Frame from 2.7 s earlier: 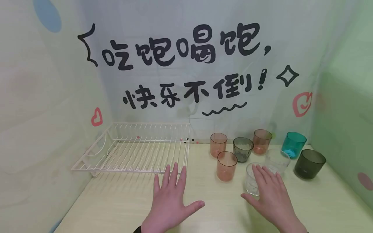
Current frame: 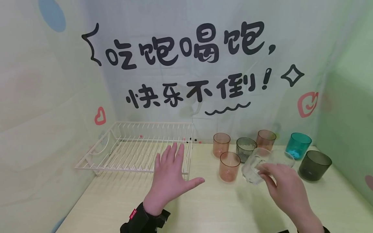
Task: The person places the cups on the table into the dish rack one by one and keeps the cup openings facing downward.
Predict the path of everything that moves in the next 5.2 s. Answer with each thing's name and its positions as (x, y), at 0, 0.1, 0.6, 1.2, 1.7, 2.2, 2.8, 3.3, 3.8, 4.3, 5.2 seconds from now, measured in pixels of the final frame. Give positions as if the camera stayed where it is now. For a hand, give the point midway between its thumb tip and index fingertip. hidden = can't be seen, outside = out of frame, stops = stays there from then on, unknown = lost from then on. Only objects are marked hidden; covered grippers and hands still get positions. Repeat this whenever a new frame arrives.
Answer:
clear faceted glass: (256, 166) (256, 163) (250, 156) (238, 156) (228, 158) (223, 157) (220, 156) (220, 155) (219, 154) (216, 154) (199, 147)
left hand: (190, 159) (190, 158) (194, 156) (202, 160) (207, 159) (208, 157) (210, 153) (210, 154) (209, 153) (204, 151) (190, 146)
right hand: (255, 171) (255, 169) (249, 162) (240, 162) (233, 161) (231, 161) (229, 160) (229, 159) (229, 158) (233, 155) (240, 160)

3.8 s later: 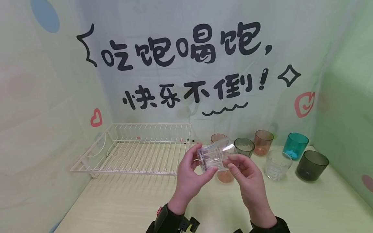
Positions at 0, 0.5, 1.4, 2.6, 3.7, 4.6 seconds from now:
clear faceted glass: (216, 155) (213, 155) (196, 148) (180, 152) (165, 148) (150, 144)
left hand: (206, 154) (201, 152) (186, 147) (171, 149) (157, 146) (145, 140)
right hand: (226, 159) (230, 156) (238, 160) (250, 168) (256, 173) (259, 175)

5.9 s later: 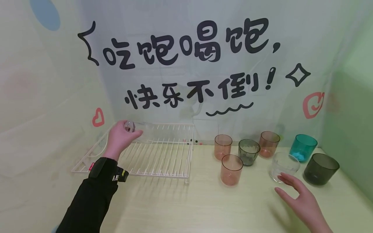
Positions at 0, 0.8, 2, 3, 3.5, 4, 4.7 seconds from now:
clear faceted glass: (139, 131) (129, 129) (124, 131) stops
left hand: (135, 126) (126, 122) (121, 129) (125, 132) (125, 132) (122, 134) (122, 132)
right hand: (271, 177) (272, 180) (271, 179) (277, 179) (277, 179) (276, 178) (279, 172)

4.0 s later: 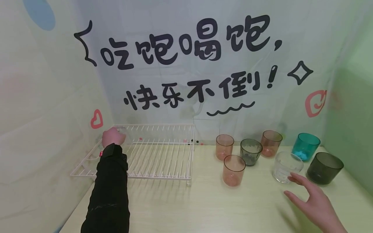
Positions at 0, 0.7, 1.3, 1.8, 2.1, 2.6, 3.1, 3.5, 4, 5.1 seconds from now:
left hand: (121, 135) (121, 133) (125, 134) (126, 133) (126, 131) (129, 128) (134, 130) (135, 130) (142, 133) (165, 145)
right hand: (280, 179) (282, 173) (282, 171) (280, 168) (279, 168) (278, 167) (277, 167) (275, 167) (275, 170) (279, 174)

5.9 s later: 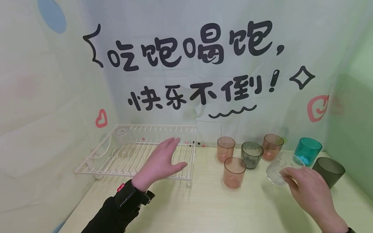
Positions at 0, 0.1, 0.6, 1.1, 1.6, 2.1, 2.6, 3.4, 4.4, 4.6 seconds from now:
clear faceted glass: (283, 168) (282, 167) (278, 158) (266, 152) (259, 149) (248, 147) (240, 145) (234, 146) (230, 149) (230, 150)
left hand: (181, 149) (182, 150) (189, 149) (195, 147) (201, 146) (207, 146) (211, 146) (218, 148) (215, 150) (215, 151)
right hand: (277, 176) (277, 174) (274, 167) (265, 161) (257, 156) (249, 156) (244, 155) (238, 155) (236, 158) (236, 157)

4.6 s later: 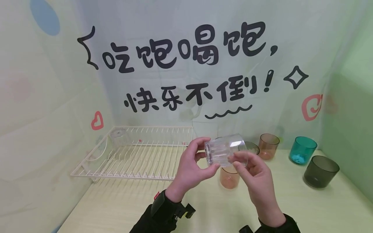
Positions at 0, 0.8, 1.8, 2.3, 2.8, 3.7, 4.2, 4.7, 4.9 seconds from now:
clear faceted glass: (225, 150) (223, 151) (211, 146) (203, 144) (195, 141) (181, 140) (174, 135) (165, 129) (163, 127)
left hand: (211, 151) (207, 150) (196, 145) (189, 143) (182, 141) (171, 139) (164, 134) (157, 126) (156, 123)
right hand: (231, 157) (235, 154) (247, 154) (250, 155) (251, 156) (256, 160) (259, 161) (263, 164) (265, 165)

